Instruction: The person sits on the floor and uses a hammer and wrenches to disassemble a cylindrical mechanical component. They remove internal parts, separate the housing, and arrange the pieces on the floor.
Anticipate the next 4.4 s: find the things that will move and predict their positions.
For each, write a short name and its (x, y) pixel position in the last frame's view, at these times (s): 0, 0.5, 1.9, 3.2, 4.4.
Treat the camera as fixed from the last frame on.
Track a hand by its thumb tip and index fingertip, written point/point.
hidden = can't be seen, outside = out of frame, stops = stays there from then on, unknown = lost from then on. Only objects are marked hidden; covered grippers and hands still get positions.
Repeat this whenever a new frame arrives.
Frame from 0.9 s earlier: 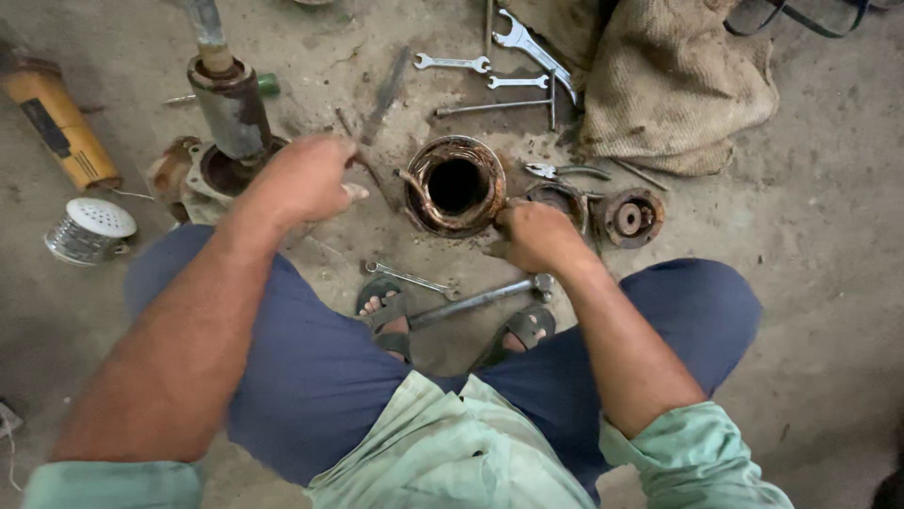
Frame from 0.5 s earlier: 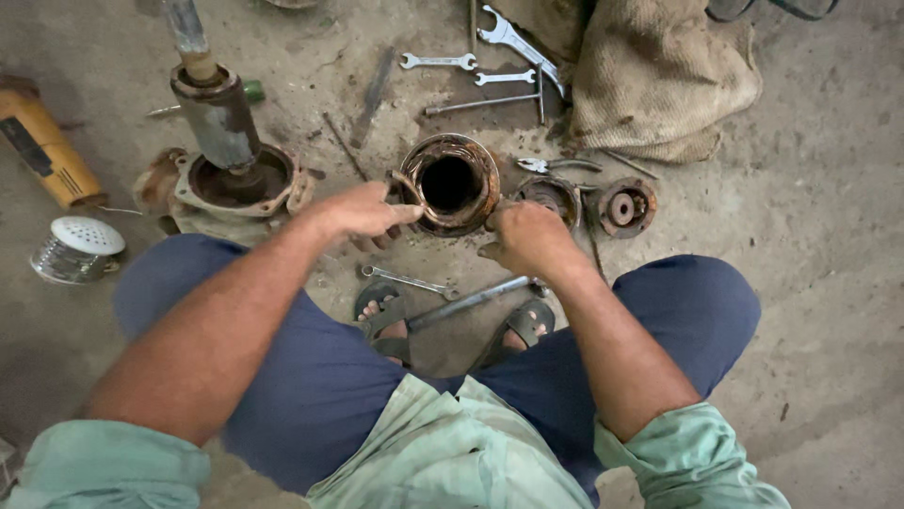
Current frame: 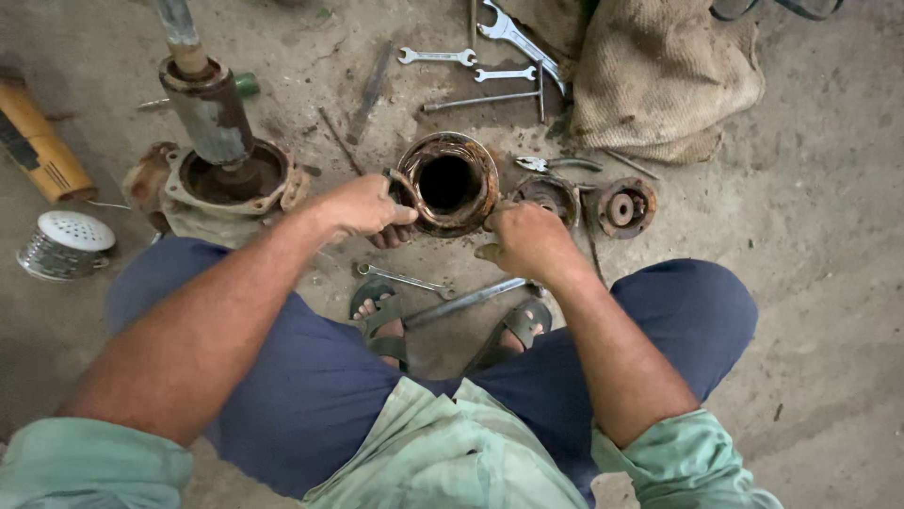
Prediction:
thin rusty metal rod: (340, 141) (340, 141) (340, 141) (361, 44) hidden
left hand: (416, 218)/(413, 218) (345, 134)/(330, 105) (341, 126)/(314, 121) (360, 83)/(346, 77) (518, 170)/(532, 162)
right hand: (478, 252)/(493, 231) (472, 237)/(502, 216) (471, 240)/(488, 235) (471, 242)/(490, 237) (567, 118)/(506, 127)

